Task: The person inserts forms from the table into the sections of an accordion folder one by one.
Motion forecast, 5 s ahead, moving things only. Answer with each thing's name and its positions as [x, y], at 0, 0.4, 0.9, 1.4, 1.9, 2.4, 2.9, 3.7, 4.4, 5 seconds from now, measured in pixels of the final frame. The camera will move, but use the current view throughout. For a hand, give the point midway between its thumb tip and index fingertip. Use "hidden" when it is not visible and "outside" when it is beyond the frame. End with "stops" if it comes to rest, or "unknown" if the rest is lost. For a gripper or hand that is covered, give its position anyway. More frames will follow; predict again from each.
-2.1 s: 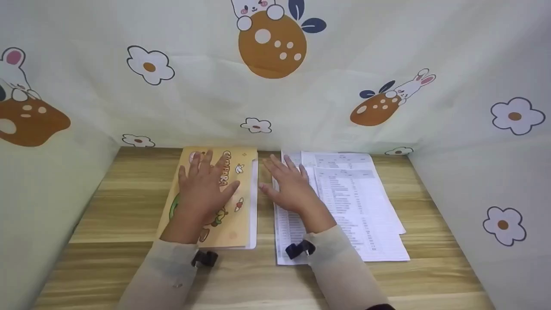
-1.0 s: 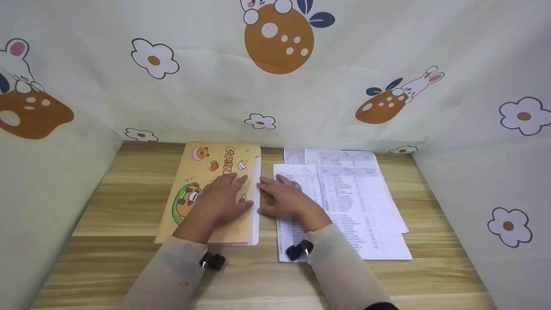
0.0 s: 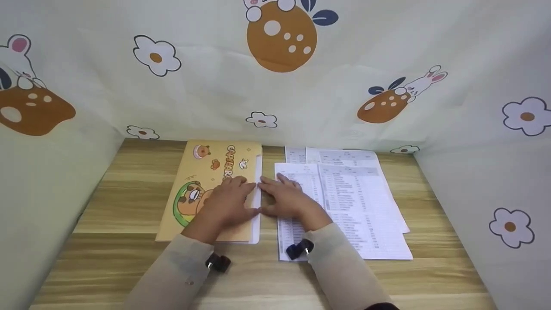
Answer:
left hand: [255, 198] [257, 201] [255, 199] [251, 187] [246, 179] [237, 167] [228, 162] [208, 152] [197, 148] [197, 149]

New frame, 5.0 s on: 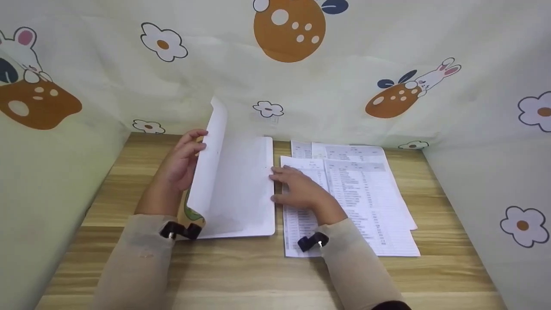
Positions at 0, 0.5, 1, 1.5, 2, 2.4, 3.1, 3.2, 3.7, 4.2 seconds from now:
right hand: [267, 189] [274, 182] [299, 177] [335, 181] [367, 184] [380, 193] stops

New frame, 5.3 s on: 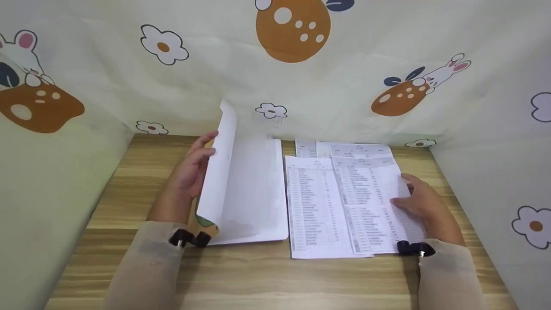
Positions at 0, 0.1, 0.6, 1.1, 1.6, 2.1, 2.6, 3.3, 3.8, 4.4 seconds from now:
printed form with gray header: [378, 202] [378, 202] [379, 202] [376, 194] [366, 179] [345, 166] [314, 158] [288, 155] [280, 156] [278, 158]
right hand: [393, 189] [397, 188] [406, 187] [405, 181] [400, 168] [377, 154] [349, 136] [323, 125] [314, 126] [311, 127]

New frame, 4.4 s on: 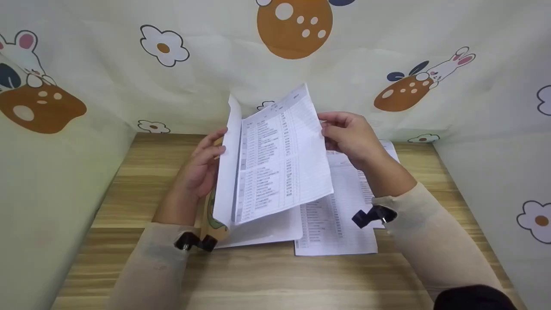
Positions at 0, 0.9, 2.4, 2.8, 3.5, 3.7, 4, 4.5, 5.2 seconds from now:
printed form with gray header: [281, 156] [263, 163] [256, 163] [254, 168] [252, 168] [253, 170] stops
right hand: [314, 125] [284, 136] [275, 137] [266, 146] [265, 149] [263, 152] [261, 157] [273, 154] [325, 160]

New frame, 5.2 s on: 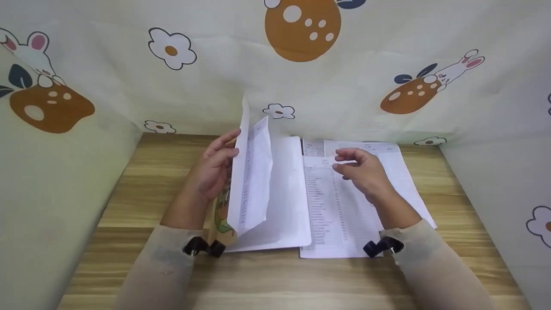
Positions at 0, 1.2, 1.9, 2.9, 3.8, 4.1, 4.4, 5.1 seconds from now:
white printed form: [337, 205] [338, 206] [339, 203] [351, 190] [362, 170] [354, 163] [345, 161] [325, 168]
right hand: [331, 163] [354, 192] [361, 187] [380, 177] [394, 156] [387, 152] [378, 149] [359, 150]

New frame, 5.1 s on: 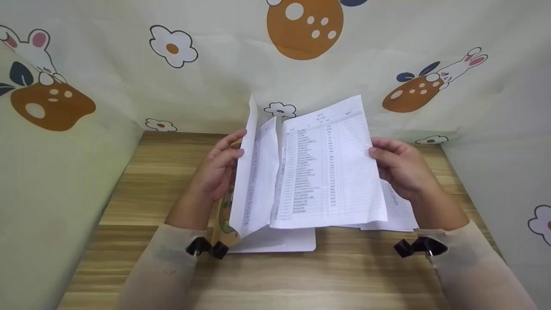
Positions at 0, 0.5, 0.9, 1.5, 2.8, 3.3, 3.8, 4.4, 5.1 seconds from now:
white printed form: [327, 166] [318, 170] [313, 171] [302, 174] [289, 179] stops
right hand: [361, 149] [348, 149] [342, 148] [323, 153] [297, 162] [294, 166] [314, 164] [375, 165] [408, 166]

